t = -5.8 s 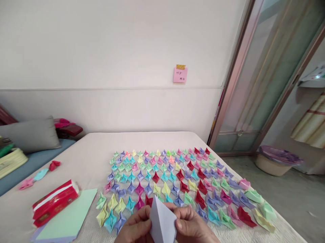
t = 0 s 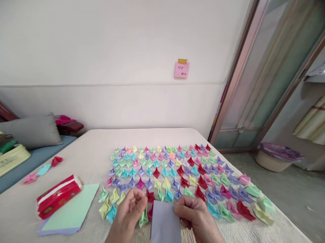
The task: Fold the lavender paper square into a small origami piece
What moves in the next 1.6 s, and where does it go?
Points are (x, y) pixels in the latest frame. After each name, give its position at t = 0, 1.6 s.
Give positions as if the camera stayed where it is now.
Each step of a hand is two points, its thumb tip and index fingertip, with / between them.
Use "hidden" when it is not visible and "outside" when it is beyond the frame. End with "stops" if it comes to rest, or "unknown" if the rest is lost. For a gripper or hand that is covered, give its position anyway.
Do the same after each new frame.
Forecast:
left hand: (148, 198)/(146, 203) (151, 205)/(146, 218)
right hand: (174, 207)/(181, 216) (173, 218)/(174, 224)

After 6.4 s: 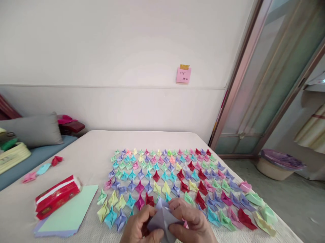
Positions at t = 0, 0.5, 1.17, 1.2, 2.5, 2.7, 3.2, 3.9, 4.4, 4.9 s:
lavender origami paper: (164, 221) (162, 216) (161, 219) (161, 219) (163, 214) stops
left hand: (163, 229)/(161, 226) (159, 222)/(155, 224) (160, 216)/(153, 222) (160, 215)/(153, 221) (150, 216)/(152, 225) (150, 213)/(151, 222) (155, 217)/(158, 212) (155, 215)/(156, 215) (152, 216)/(154, 223) (152, 213)/(153, 222)
right hand: (170, 228)/(172, 230) (171, 225)/(175, 215) (164, 219)/(170, 222) (164, 218)/(170, 222) (179, 224)/(168, 226) (178, 224)/(167, 223) (177, 221)/(168, 223) (174, 216)/(171, 217) (174, 219)/(169, 222) (175, 217)/(169, 222)

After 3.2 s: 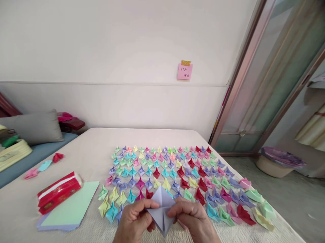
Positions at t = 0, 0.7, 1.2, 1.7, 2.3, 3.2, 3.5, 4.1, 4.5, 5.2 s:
lavender origami paper: (162, 210) (162, 210) (162, 210) (162, 209) (160, 207) (160, 206) (160, 206) (155, 203) (157, 205) (157, 206)
left hand: (155, 212)/(159, 207) (155, 210)/(156, 210) (152, 211)/(154, 218) (152, 209)/(154, 217) (162, 216)/(151, 213) (161, 213)/(160, 201) (163, 213)/(165, 206) (160, 209)/(160, 206) (162, 211)/(161, 208) (164, 212)/(163, 209)
right hand: (177, 216)/(168, 218) (174, 212)/(171, 212) (175, 215)/(169, 217) (175, 212)/(169, 217) (173, 213)/(167, 217) (172, 209)/(168, 214) (173, 210)/(167, 214) (167, 213)/(166, 204) (170, 201)/(173, 215) (167, 203)/(169, 210)

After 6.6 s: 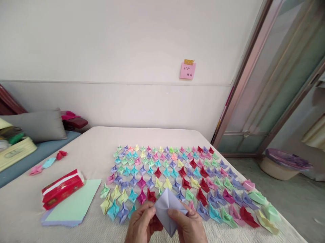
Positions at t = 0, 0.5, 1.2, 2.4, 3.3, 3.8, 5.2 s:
lavender origami paper: (169, 211) (165, 213) (166, 205) (165, 231) (165, 221) (165, 221) (165, 223)
left hand: (157, 202)/(158, 215) (161, 206)/(163, 214) (163, 209)/(159, 198) (155, 233)/(163, 207) (159, 208)/(161, 210) (153, 215)/(156, 218) (162, 216)/(155, 200)
right hand: (168, 208)/(168, 206) (165, 210)/(164, 213) (164, 208)/(162, 207) (159, 237)/(157, 240) (171, 209)/(168, 212) (175, 216)/(169, 223) (167, 220)/(166, 229)

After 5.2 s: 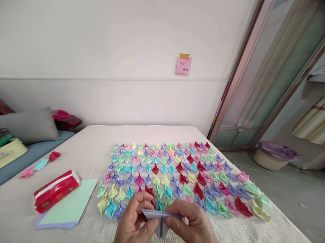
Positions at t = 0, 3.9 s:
left hand: (158, 213)/(152, 198) (156, 205)/(154, 213)
right hand: (164, 217)/(163, 225) (164, 211)/(169, 222)

